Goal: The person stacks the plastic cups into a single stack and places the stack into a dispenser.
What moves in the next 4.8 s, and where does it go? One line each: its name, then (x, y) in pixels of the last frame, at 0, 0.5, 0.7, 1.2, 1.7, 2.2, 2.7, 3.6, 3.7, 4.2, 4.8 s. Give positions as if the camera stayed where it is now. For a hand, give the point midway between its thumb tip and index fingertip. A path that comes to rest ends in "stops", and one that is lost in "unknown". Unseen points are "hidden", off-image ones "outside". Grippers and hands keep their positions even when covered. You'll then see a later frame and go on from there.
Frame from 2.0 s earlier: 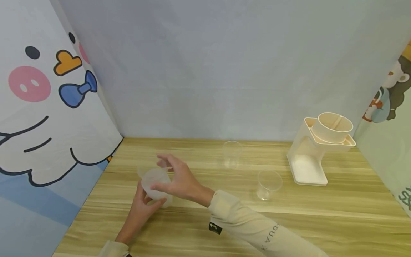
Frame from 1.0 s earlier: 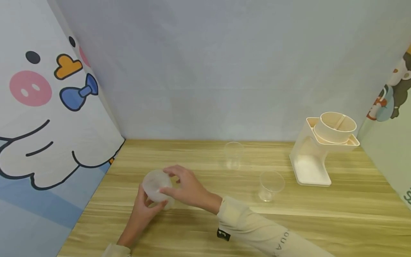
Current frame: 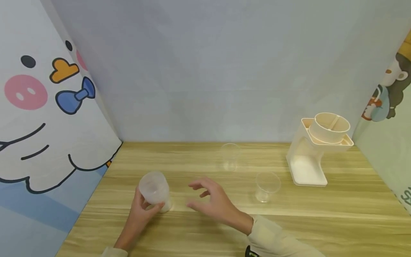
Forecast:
right hand: (185, 190) (200, 197) (205, 200) (220, 208) (234, 212) (248, 212) (263, 204) (262, 180) (261, 180) (259, 179) (253, 176)

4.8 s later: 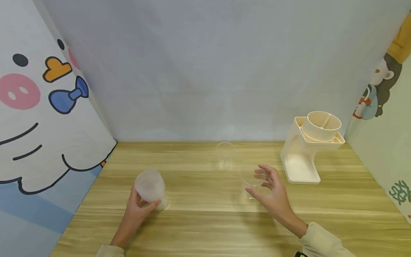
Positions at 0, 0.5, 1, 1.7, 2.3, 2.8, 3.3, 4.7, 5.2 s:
clear plastic cup: (253, 182) (245, 180) (235, 178) (220, 176) (205, 174) (194, 173) (186, 170) (150, 165) (149, 177)
right hand: (248, 174) (240, 171) (231, 171) (215, 168) (201, 165) (191, 164) (184, 163) (151, 158) (150, 168)

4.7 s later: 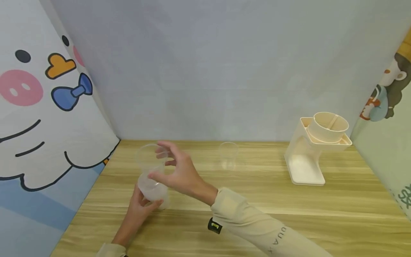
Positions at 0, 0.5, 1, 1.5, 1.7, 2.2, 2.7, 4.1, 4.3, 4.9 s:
clear plastic cup: (153, 164) (151, 176) hidden hidden hidden hidden hidden hidden hidden hidden
right hand: (153, 157) (152, 167) (154, 174) (162, 175) (169, 175) (186, 172) (200, 172) (227, 152) (224, 150) (223, 149)

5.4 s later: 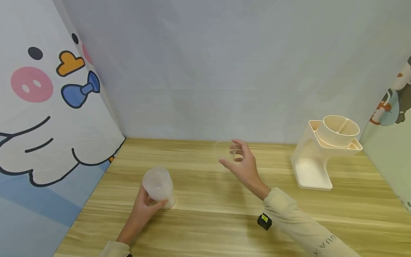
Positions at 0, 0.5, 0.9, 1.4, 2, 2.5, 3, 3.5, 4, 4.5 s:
stack of translucent plastic cups: (159, 188) (159, 187) (160, 187) (160, 187) (159, 188) (160, 188) (159, 188) (160, 186) (161, 186) (170, 187)
clear plastic cup: (223, 156) (214, 156) (204, 156) (186, 155) (163, 158) (153, 164) (156, 178) hidden hidden hidden
right hand: (222, 148) (212, 147) (203, 147) (186, 145) (164, 150) (155, 156) (158, 167) (162, 173) (163, 176) (174, 177)

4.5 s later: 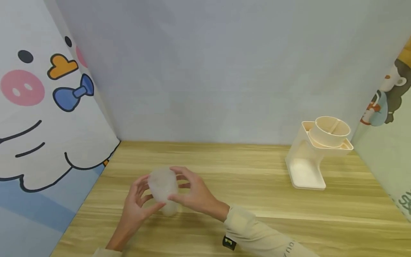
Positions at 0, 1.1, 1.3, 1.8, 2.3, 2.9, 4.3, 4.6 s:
stack of translucent plastic cups: (164, 190) (198, 184) (203, 183) (218, 178) (236, 169) (263, 158) (318, 122) (331, 110)
left hand: (157, 185) (190, 178) (195, 176) (210, 171) (228, 163) (252, 151) (304, 117) (316, 105)
right hand: (168, 180) (204, 175) (208, 174) (222, 169) (240, 161) (268, 151) (328, 119) (341, 106)

